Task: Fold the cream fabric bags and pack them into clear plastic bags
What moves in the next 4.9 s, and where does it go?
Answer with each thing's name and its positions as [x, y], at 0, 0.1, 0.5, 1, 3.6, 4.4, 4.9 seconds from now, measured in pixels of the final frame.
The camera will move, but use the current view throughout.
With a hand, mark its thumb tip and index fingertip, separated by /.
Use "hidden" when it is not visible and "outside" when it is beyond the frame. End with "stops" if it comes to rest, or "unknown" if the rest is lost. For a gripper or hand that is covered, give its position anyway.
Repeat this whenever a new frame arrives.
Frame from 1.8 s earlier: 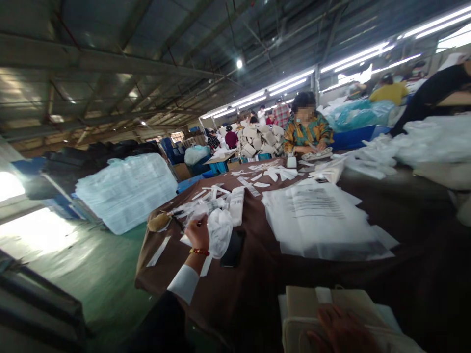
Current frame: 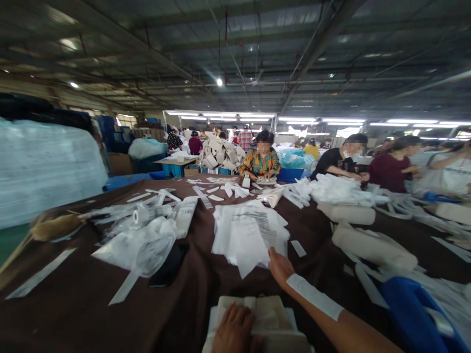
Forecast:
clear plastic bag with printed text: [250, 240] [253, 241] [288, 302] [300, 305] hidden [249, 290] [253, 294]
folded cream fabric bag: [261, 327] [261, 327] [261, 327] [261, 327] [261, 327] outside outside
left hand: [257, 339]/[256, 318] [257, 339]/[258, 321] [263, 268]/[263, 285] [279, 286]/[265, 295] unknown
right hand: [271, 260]/[267, 255] [272, 260]/[268, 258] [268, 275]/[264, 272] [270, 294]/[281, 299] unknown

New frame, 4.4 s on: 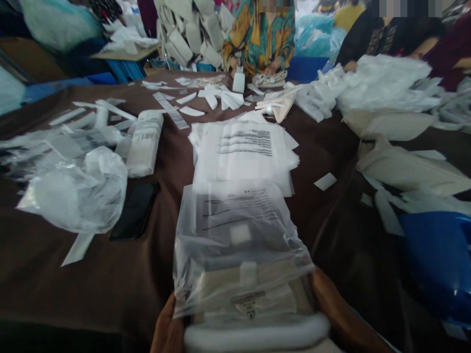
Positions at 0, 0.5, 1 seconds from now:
clear plastic bag with printed text: [239, 250] [240, 263] [232, 251]
folded cream fabric bag: [250, 307] [246, 305] [235, 277]
right hand: [305, 263]/[290, 264] [323, 299]/[306, 296] [305, 268]/[302, 256]

